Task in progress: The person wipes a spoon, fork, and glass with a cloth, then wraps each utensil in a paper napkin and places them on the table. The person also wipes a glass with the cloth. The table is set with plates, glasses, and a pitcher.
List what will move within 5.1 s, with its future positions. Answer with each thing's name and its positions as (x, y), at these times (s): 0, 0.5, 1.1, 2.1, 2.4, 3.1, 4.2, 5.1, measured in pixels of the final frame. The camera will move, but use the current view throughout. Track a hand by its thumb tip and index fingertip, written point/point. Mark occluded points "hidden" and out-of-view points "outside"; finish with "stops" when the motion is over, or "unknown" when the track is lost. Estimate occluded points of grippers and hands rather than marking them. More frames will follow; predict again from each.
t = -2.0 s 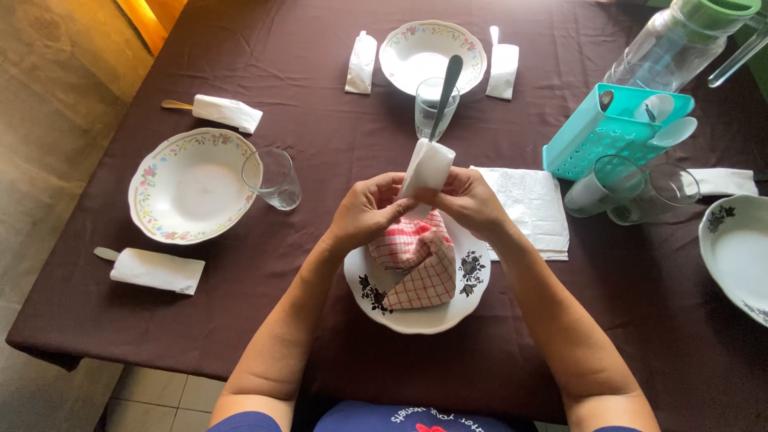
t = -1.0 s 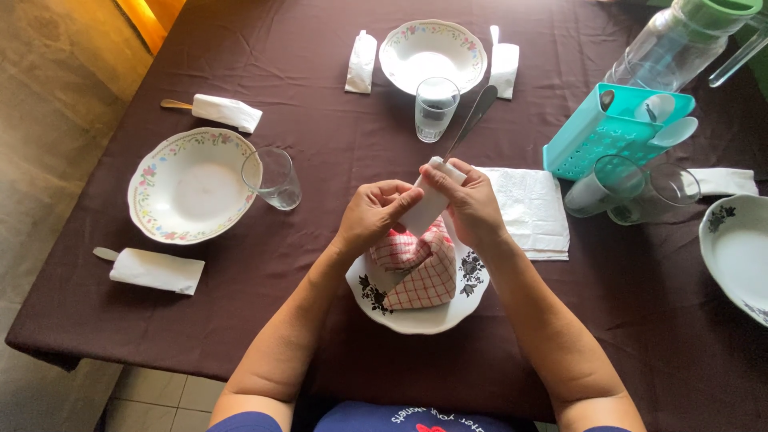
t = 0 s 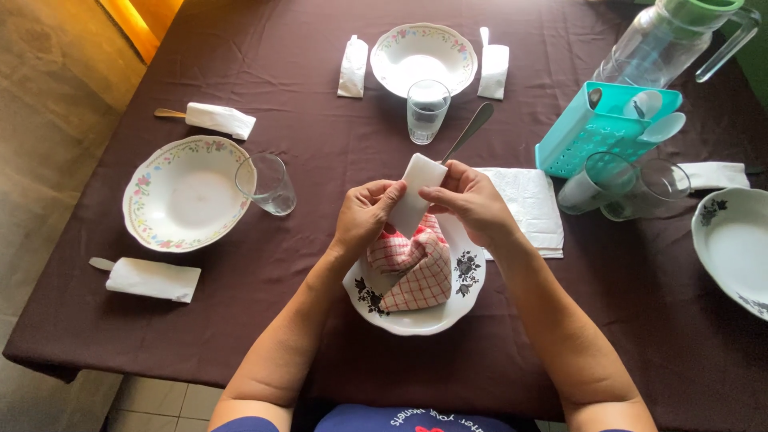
metal utensil wrapped in white napkin: (422, 185) (434, 187) (485, 192) (595, 257) (627, 283) (729, 339) outside outside
left hand: (404, 183)/(409, 190) (416, 228)/(428, 199) (457, 218)/(457, 203) (583, 268)/(589, 261) (613, 294)/(618, 290) (736, 346)/(746, 333) outside outside
right hand: (419, 192)/(422, 174) (442, 181)/(445, 182) (515, 187)/(518, 189) (647, 261)/(656, 264) (690, 297)/(703, 298) outside outside outside

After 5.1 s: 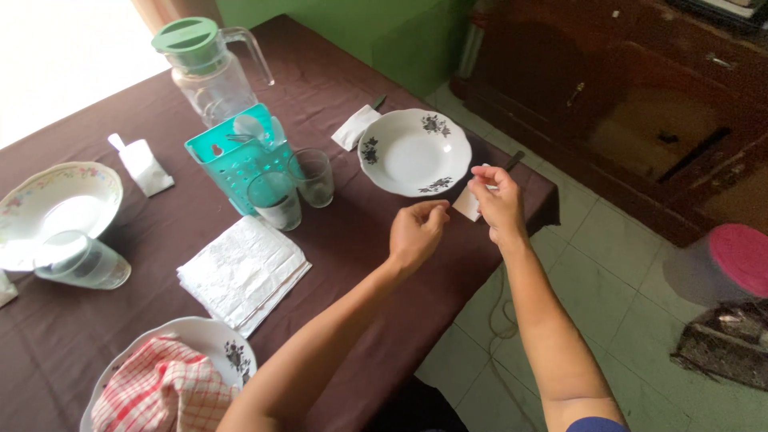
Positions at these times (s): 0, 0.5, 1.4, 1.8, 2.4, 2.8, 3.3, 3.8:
clear drinking glass: (313, 178) (313, 178) (320, 191) (272, 226) (60, 350) (5, 424) (55, 418) (63, 419)
red and white checkered cloth: (162, 388) (162, 388) (162, 388) (162, 388) (162, 388) (127, 391) (112, 350) (87, 392)
left hand: (444, 209)/(450, 202) (335, 204)/(335, 191) (308, 217)/(303, 202) (282, 271)/(244, 225) (42, 368)/(48, 349) outside/(3, 414) outside/(15, 394) outside/(41, 409)
right hand: (470, 184)/(475, 170) (371, 191)/(370, 177) (321, 194)/(318, 187) (287, 221)/(285, 216) (130, 339)/(88, 343) outside/(134, 429) (112, 286)/(86, 297) (94, 383)/(83, 358)

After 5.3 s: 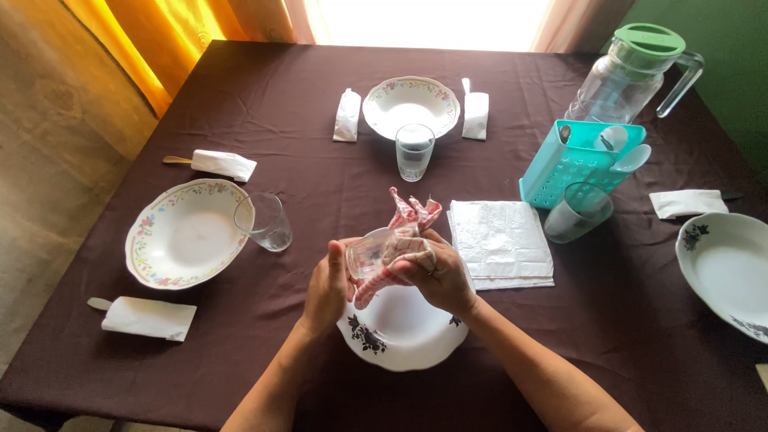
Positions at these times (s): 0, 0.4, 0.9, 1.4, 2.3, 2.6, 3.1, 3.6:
left hand: (332, 242)/(368, 241) (371, 268)/(365, 228) (344, 249)/(367, 238) (384, 282)/(364, 240) (369, 264)/(368, 226) (376, 261)/(375, 237) (358, 256)/(367, 232) (389, 282)/(372, 237)
right hand: (394, 264)/(394, 265) (398, 261)/(403, 265) (396, 259)/(402, 266) (416, 242)/(419, 269) (411, 247)/(414, 269) (399, 259)/(406, 267) (399, 258)/(405, 269) (408, 243)/(416, 270)

